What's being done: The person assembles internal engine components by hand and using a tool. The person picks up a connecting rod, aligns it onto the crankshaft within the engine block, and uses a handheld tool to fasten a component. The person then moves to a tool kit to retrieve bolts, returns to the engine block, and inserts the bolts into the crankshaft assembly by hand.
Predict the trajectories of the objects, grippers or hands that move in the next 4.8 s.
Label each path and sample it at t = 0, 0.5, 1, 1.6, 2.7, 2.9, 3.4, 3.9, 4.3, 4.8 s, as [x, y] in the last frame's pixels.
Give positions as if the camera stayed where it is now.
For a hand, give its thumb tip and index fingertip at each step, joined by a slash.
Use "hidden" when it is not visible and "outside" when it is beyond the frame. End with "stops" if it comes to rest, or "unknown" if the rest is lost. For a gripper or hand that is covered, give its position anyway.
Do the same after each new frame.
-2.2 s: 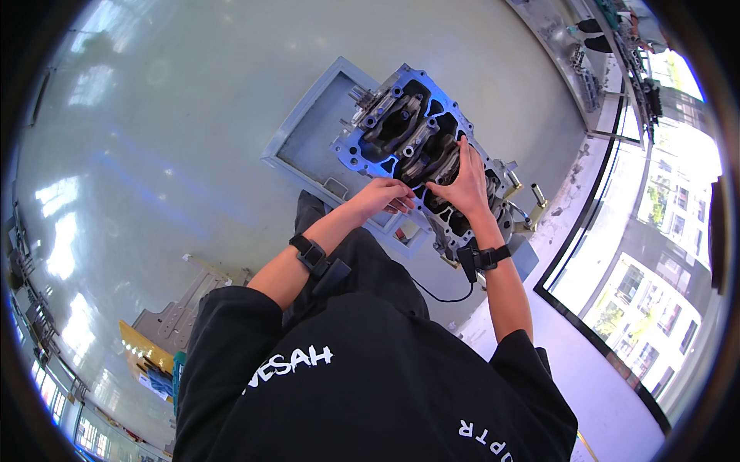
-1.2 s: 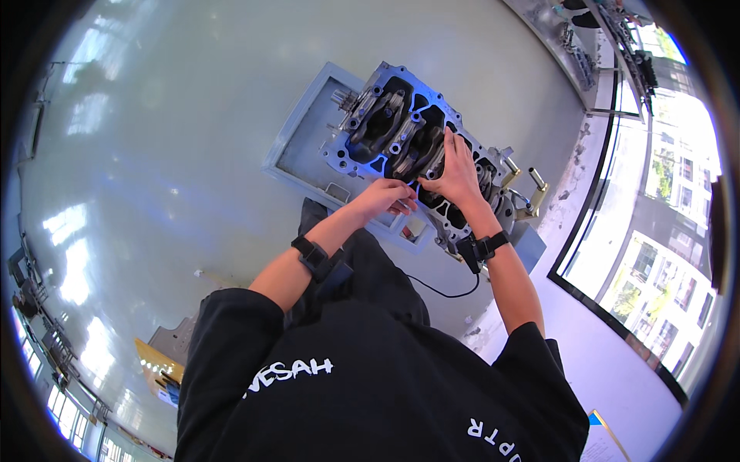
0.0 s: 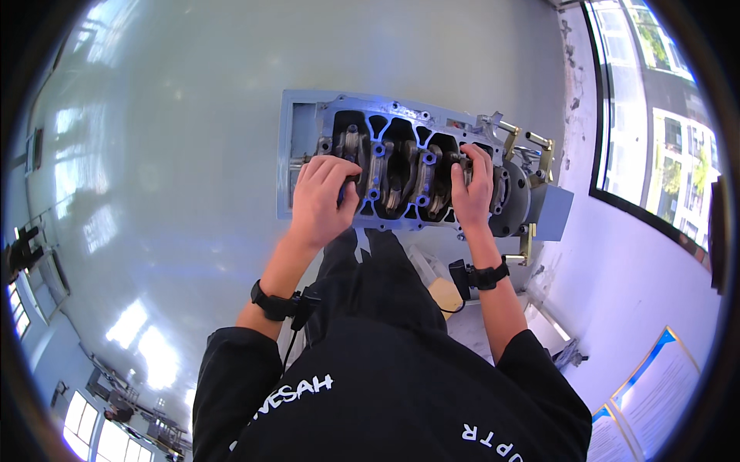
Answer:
ratchet wrench with black handle: hidden hidden hidden hidden hidden hidden hidden [366, 445] [341, 432] [370, 456]
left hand: [345, 179]/[352, 169] [406, 195]/[402, 157] [423, 194]/[399, 144] [418, 197]/[397, 152] [412, 185]/[393, 157] [415, 180]/[391, 147] [418, 169]/[417, 129] [426, 241]/[438, 245] [440, 321]/[449, 323] [423, 356]/[431, 356]
right hand: [459, 163]/[465, 146] [433, 183]/[455, 156] [424, 188]/[446, 159] [421, 187]/[441, 162] [419, 177]/[442, 156] [425, 170]/[445, 147] [471, 257]/[479, 241] [394, 366]/[397, 363] [335, 425]/[336, 428] [367, 443]/[366, 440]

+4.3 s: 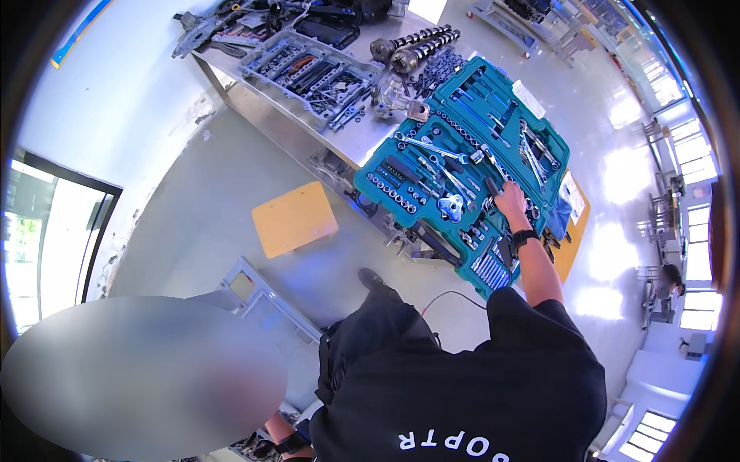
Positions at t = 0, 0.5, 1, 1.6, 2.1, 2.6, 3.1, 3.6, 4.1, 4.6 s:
metal crankshaft bearing cap: hidden hidden [228, 461] [232, 433] [230, 432] stops
ratchet wrench with black handle: [495, 192] [489, 166] outside [226, 449] [223, 445] [211, 445] [218, 447] [220, 441] [217, 444] [209, 452]
left hand: [243, 365]/[236, 356] [271, 342]/[264, 334] [244, 439]/[238, 428] [234, 422]/[242, 410] [231, 422]/[237, 409] stops
right hand: [497, 190]/[501, 183] [476, 170]/[475, 166] [277, 432]/[281, 426] [220, 416]/[225, 403] [222, 411]/[223, 399] [217, 412]/[216, 401] [217, 414]/[215, 403] [216, 409]/[216, 399] [217, 412]/[216, 402] [209, 419]/[210, 411]

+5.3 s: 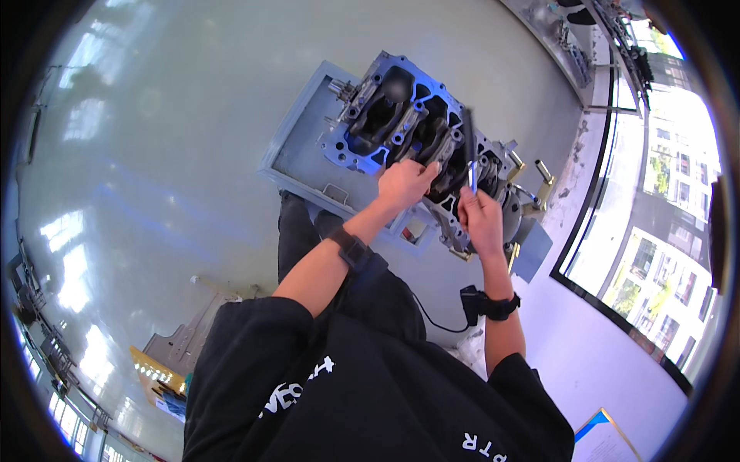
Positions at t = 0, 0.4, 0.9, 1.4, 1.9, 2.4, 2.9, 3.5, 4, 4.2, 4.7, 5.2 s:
ratchet wrench with black handle: [472, 167] [473, 167] [494, 181] [461, 181] [486, 164] [489, 172] [494, 179] [411, 266] [412, 251] [416, 244] [432, 220] [430, 217]
left hand: [437, 163]/[423, 191] [438, 164]/[423, 192] [437, 165]/[422, 192] [438, 164]/[423, 191] [436, 164]/[422, 191] [433, 164]/[419, 192] [428, 153]/[408, 176] [413, 160]/[462, 126] [413, 158]/[457, 126] [412, 159]/[456, 126] [408, 162]/[455, 119] [408, 151]/[437, 137]
right hand: [466, 187]/[462, 208] [466, 191]/[465, 213] [466, 189]/[463, 207] [456, 195]/[457, 210] [472, 183]/[469, 205] [463, 190]/[458, 201] [477, 204]/[469, 220] [399, 278]/[391, 284] [401, 264]/[392, 269] [405, 258]/[395, 264] [422, 235]/[410, 244] [422, 235]/[412, 242]

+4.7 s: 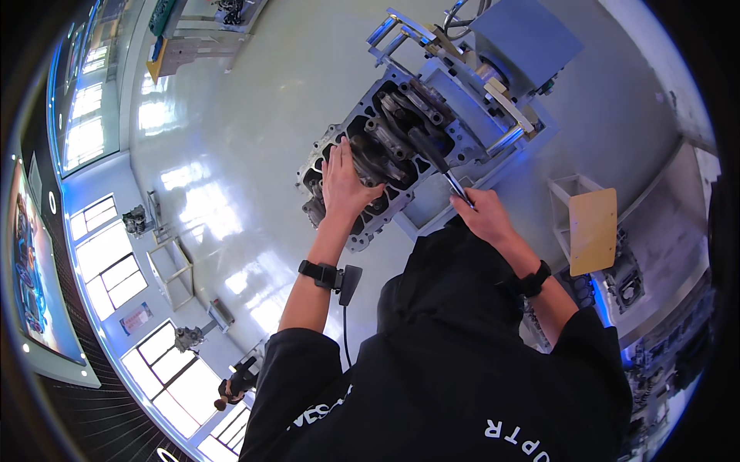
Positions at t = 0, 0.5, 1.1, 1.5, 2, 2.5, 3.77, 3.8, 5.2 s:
ratchet wrench with black handle: [449, 176] [444, 177] [387, 114] [386, 108] [390, 102] [389, 103] [434, 154] [432, 153] [392, 173]
left hand: [382, 187]/[342, 138] [364, 196]/[354, 167] [368, 196]/[362, 169] [371, 197]/[365, 167] [371, 196]/[364, 167] [368, 195]/[362, 165] [370, 194]/[361, 165] [371, 195]/[362, 165] [363, 217]/[361, 202]
right hand: [455, 198]/[465, 207] [453, 199]/[462, 205] [392, 147]/[412, 144] [395, 147]/[414, 137] [403, 142]/[417, 135] [404, 141]/[419, 134] [438, 173]/[454, 200] [437, 172]/[452, 198] [399, 193]/[413, 218]

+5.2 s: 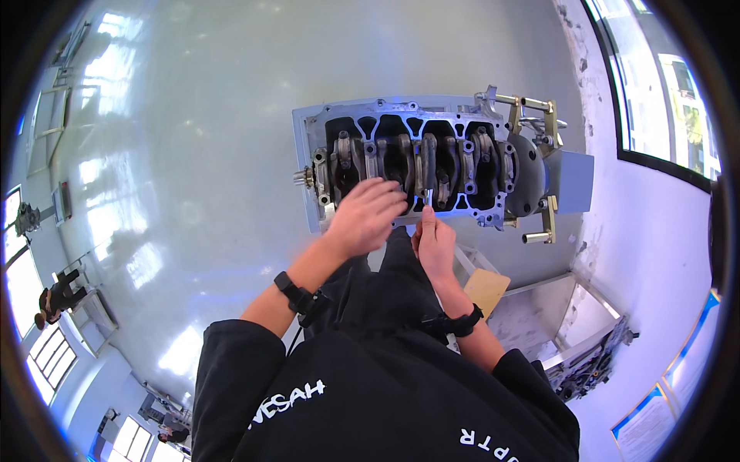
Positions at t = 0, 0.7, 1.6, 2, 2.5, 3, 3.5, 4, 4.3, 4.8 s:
ratchet wrench with black handle: [429, 187] [455, 187] [479, 222] [480, 270] [441, 337] [400, 452] [388, 438] [381, 445] stops
bunch of long black bolts: hidden hidden hidden hidden hidden [341, 439] [341, 439] [346, 432] [352, 431] [356, 429]
left hand: [381, 210]/[396, 197] [403, 216]/[420, 190] [411, 195]/[416, 134] [300, 155]/[287, 134] [331, 200]/[339, 138] [361, 160]/[375, 128] [373, 341]/[407, 344] [326, 351]/[346, 350] [239, 324]/[251, 315] [300, 398]/[303, 392]
right hand: [428, 210]/[417, 236] [451, 202]/[437, 230] [457, 237]/[447, 259] [464, 274]/[450, 291] [437, 352]/[419, 358] [397, 430]/[387, 420] [380, 421]/[375, 420] [345, 428]/[345, 429] [351, 422]/[352, 424] [351, 420]/[352, 420]

